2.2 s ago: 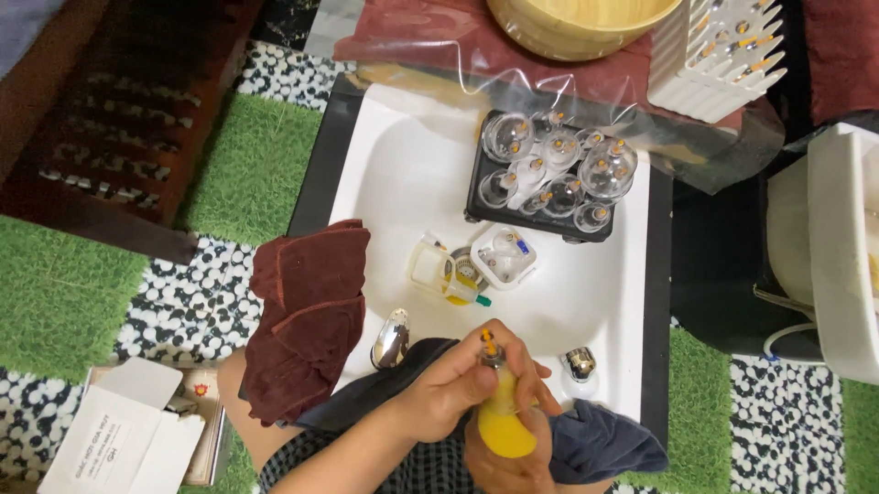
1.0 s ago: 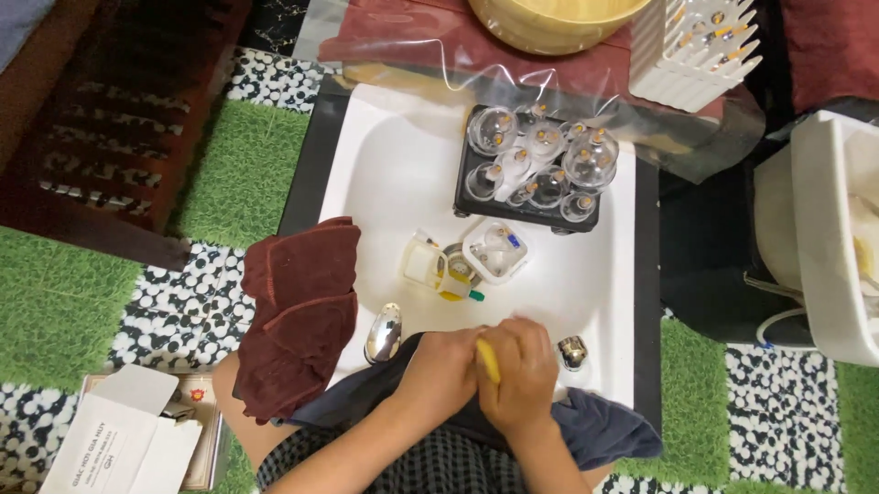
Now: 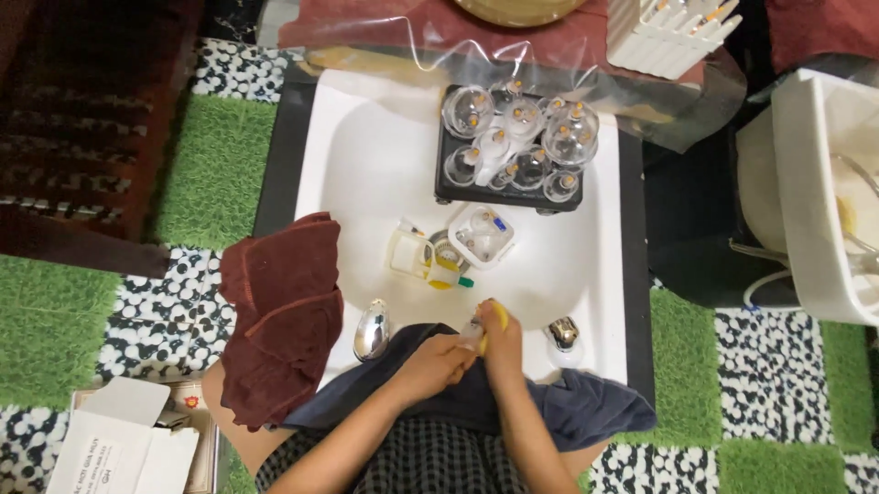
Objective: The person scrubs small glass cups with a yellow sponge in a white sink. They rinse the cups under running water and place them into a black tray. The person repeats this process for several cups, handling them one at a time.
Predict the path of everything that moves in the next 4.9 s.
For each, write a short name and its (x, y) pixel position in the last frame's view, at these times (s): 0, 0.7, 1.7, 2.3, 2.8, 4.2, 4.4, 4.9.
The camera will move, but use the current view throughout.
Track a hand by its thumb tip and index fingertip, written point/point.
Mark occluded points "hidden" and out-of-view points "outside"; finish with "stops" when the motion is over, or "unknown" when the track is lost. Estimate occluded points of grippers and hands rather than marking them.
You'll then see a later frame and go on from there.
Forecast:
round yellow sponge: (493, 322) (515, 255) (449, 257) (482, 334) (466, 315) (459, 345) (466, 354) (491, 334)
small clear cupping cup: (471, 333) (498, 255) hidden hidden hidden hidden hidden hidden
small clear cupping cup: hidden hidden (435, 254) (459, 312) (450, 305) (453, 330) (463, 340) (471, 329)
left hand: (467, 350)/(471, 365) (448, 334)/(451, 327) (457, 325)/(452, 320) (445, 287)/(455, 297) (439, 292)/(458, 303) (459, 282)/(467, 342) (473, 293)/(477, 352) (452, 286)/(463, 325)
right hand: (486, 302)/(476, 314) (509, 245)/(505, 247) (435, 251)/(435, 252) (465, 316)/(469, 301) (457, 321)/(464, 307) (466, 390)/(450, 343) (503, 377)/(465, 330) (484, 351)/(474, 330)

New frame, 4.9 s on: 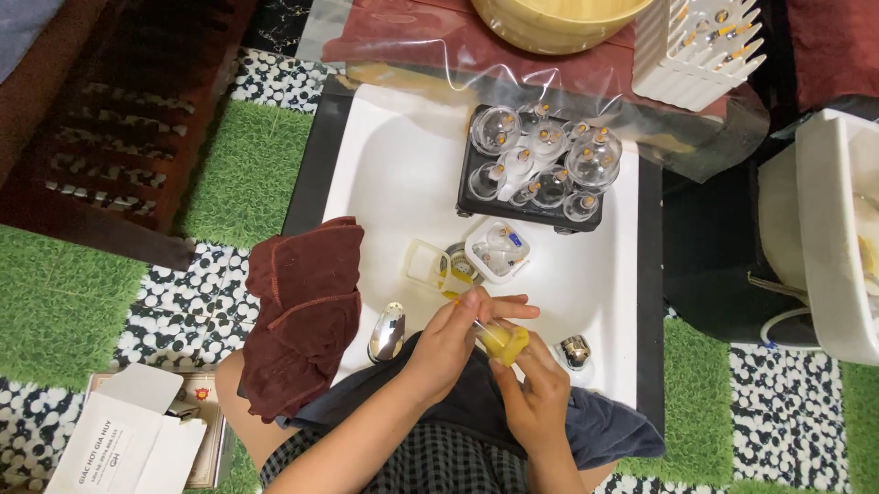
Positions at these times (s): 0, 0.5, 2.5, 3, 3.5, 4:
round yellow sponge: (505, 342) (520, 363) (500, 377) (510, 390) (515, 344) (571, 348)
small clear cupping cup: (489, 333) (501, 352) (491, 354) (500, 356) (483, 329) (485, 341)
left hand: (473, 290)/(480, 329) (493, 302)/(544, 340) (486, 364)/(511, 375) (498, 375)/(517, 382) (487, 333)/(513, 331) (491, 360)/(500, 319)
right hand: (497, 358)/(489, 336) (527, 362)/(521, 362) (530, 429)/(511, 390) (521, 458)/(521, 479) (495, 361)/(494, 342) (596, 358)/(586, 348)

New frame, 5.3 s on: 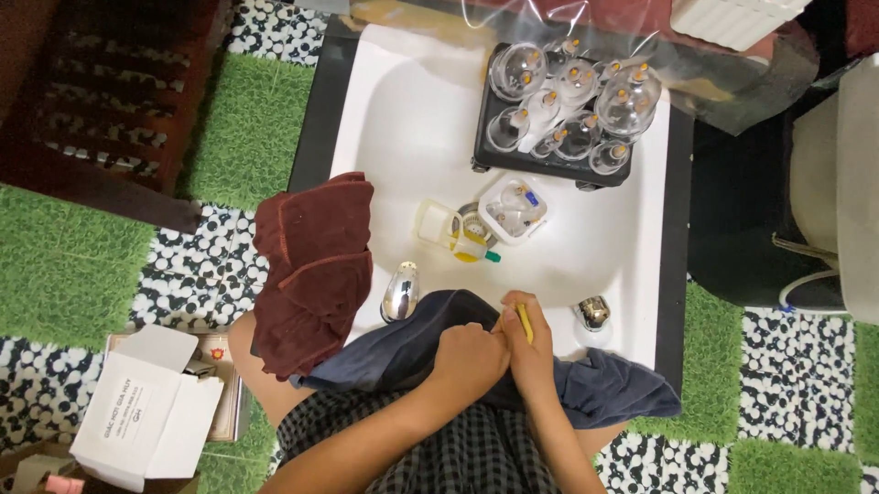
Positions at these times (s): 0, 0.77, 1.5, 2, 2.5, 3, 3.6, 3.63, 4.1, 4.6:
round yellow sponge: (525, 324) (530, 260) (534, 216) (510, 266) (474, 244) (488, 257) (459, 198) (436, 197) stops
small clear cupping cup: hidden (512, 352) (516, 208) hidden hidden hidden hidden hidden hidden hidden
white cupping pump with green tip: (450, 232) (450, 232) (450, 232) (450, 232) (447, 220) (451, 203) (430, 238) (428, 241) (466, 264) (451, 267)
left hand: (504, 342)/(489, 360) (513, 357)/(483, 367) (432, 281)/(426, 272) (423, 279)/(421, 266) (422, 284)/(424, 274) (441, 273)/(420, 236) (456, 245)/(440, 231) (457, 249)/(444, 235) (481, 272)/(479, 266) (465, 269)/(465, 272)
right hand: (509, 308)/(501, 298) (537, 321)/(525, 344) (515, 211)/(531, 202) (502, 267)/(504, 260) (470, 269)/(475, 260) (466, 254)/(470, 249) (468, 209)/(480, 181) (461, 211)/(473, 178) (536, 299)/(524, 301) (514, 286)/(512, 262)

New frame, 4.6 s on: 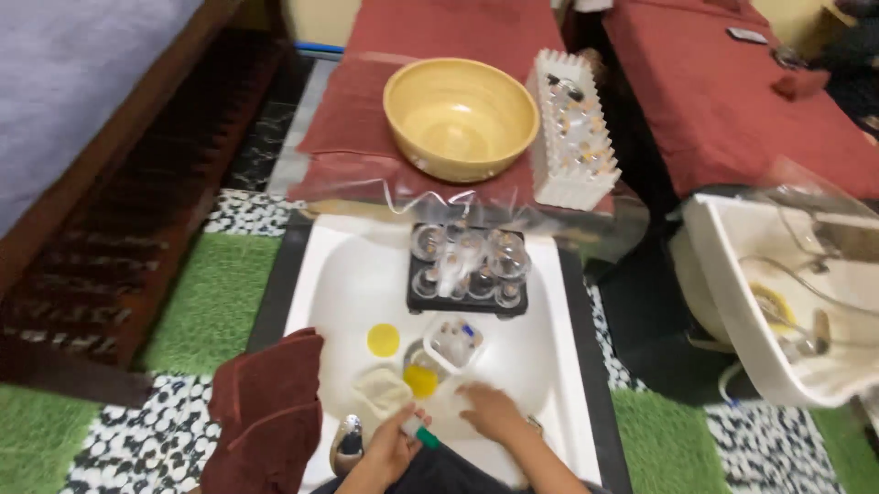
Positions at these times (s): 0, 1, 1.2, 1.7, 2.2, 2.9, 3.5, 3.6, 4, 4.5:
white cupping pump with green tip: (391, 402) (412, 362) (419, 368) (405, 374) (413, 365) (417, 360) (431, 348) (432, 351) (421, 362) (415, 360)
chrome spray head with hose: (533, 427) (453, 406) (456, 403) (471, 387) (460, 367) (438, 401) (418, 404) (413, 403) (433, 397) (431, 397)
left hand: (414, 404)/(415, 407) (431, 379)/(423, 366) (424, 371)/(422, 377) (440, 383)/(438, 375) (445, 382)/(445, 371) (413, 377)/(425, 372) (423, 373)/(440, 374) (425, 373)/(443, 375) (421, 374)/(439, 379) (422, 377)/(436, 378)
right hand: (464, 415)/(460, 390) (434, 428)/(442, 388) (441, 429)/(447, 387) (446, 402)/(468, 367) (432, 388)/(456, 352) (420, 421)/(434, 381) (404, 425)/(416, 384) (405, 422)/(415, 383) (415, 417)/(431, 381) (415, 416)/(426, 381)

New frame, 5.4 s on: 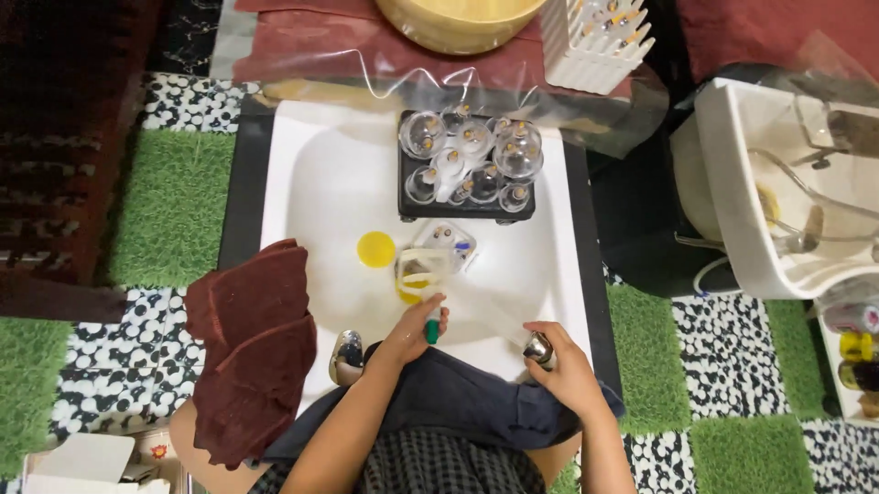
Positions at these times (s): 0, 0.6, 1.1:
right hand: (528, 359)/(523, 329) (478, 309)/(484, 312) (463, 301)/(462, 304)

